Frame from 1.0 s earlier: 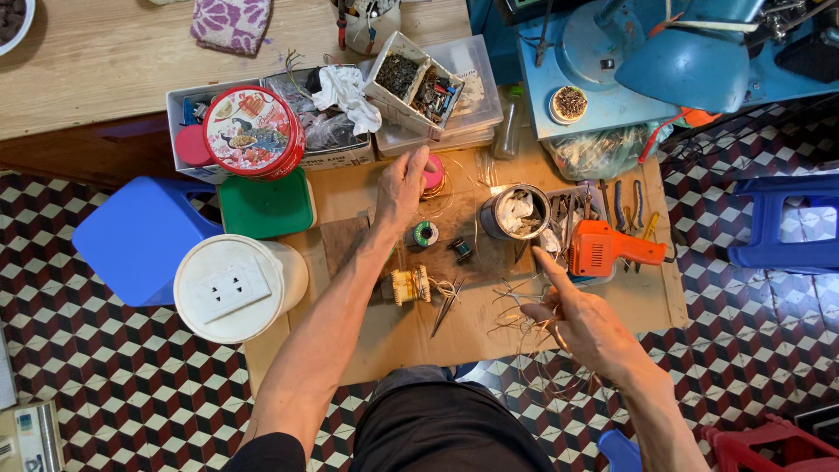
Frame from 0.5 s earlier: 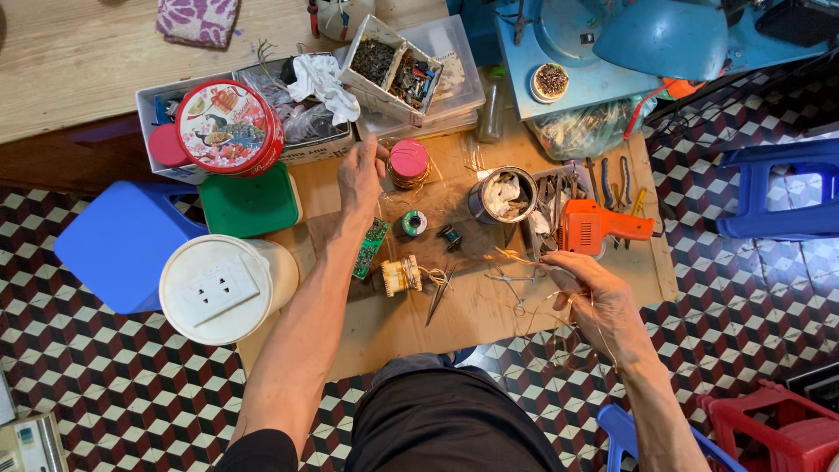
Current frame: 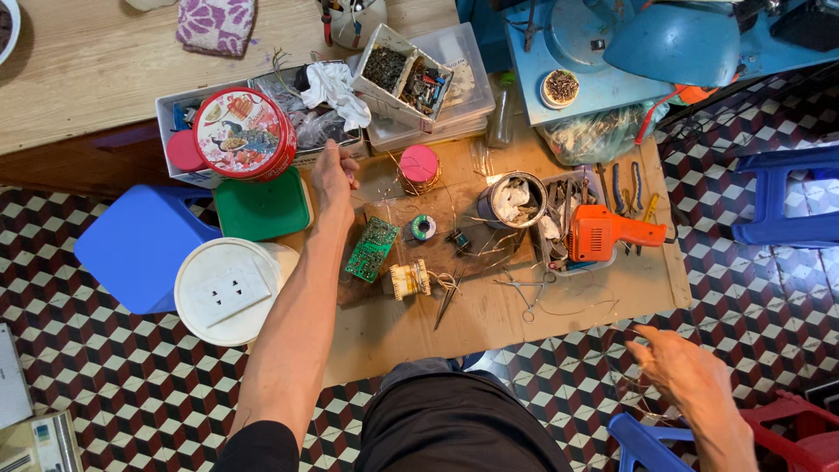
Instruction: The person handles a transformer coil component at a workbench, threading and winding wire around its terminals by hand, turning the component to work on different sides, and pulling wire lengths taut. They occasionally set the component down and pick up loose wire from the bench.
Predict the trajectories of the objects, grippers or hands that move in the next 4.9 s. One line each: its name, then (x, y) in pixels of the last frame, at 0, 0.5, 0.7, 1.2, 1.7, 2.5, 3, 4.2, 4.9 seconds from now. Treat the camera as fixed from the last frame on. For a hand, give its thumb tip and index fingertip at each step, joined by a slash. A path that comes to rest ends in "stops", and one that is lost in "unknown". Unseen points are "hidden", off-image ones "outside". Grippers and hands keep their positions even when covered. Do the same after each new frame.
loose tangled copper wire: (629, 361) (656, 368) (650, 365) (600, 357) (611, 366) (574, 293) (662, 361) (744, 411) (732, 393)
left hand: (330, 138)/(349, 151) (304, 143)/(323, 154) (310, 147)/(330, 159) (468, 236)/(464, 219) (465, 205)/(475, 208) (391, 175)/(405, 174) (356, 126)/(366, 121) (343, 137)/(353, 135) (371, 152)/(386, 153)
right hand: (635, 350)/(643, 336) (689, 351)/(694, 347) (675, 355)/(681, 353) (625, 349)/(625, 345) (637, 356)/(636, 346) (596, 266)/(585, 274) (748, 390)/(728, 396) outside/(824, 467) outside

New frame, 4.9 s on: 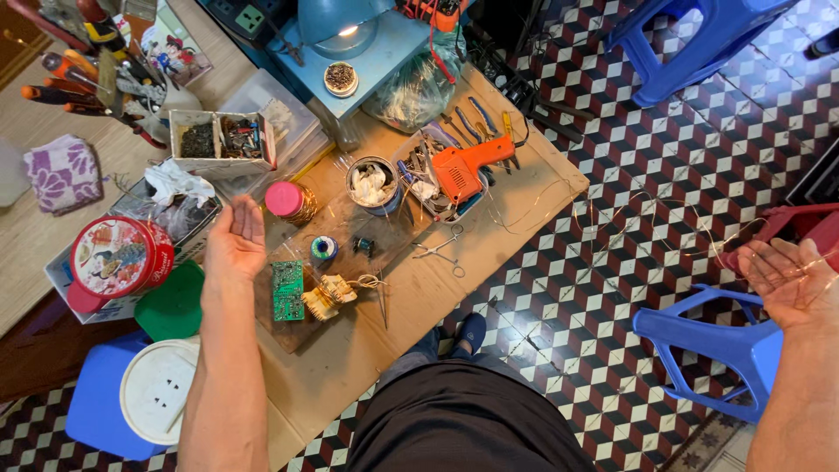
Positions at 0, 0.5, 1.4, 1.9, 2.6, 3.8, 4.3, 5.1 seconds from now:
loose tangled copper wire: (610, 226) (613, 221) (651, 238) (578, 227) (504, 243) (480, 280) (469, 278) (517, 336)
left hand: (226, 200)/(238, 194) (267, 220)/(278, 212) (265, 247)/(283, 235) (356, 233)/(366, 217) (505, 253)/(506, 229) (467, 310)/(473, 293) (474, 300)/(454, 296) (399, 233)/(416, 250)
right hand: (815, 235)/(767, 235) (789, 230)/(746, 225) (765, 214)/(727, 217) (688, 209)/(673, 201) (461, 171)/(455, 170) (517, 167)/(497, 160) (470, 270)/(463, 259) (566, 306)/(549, 303)

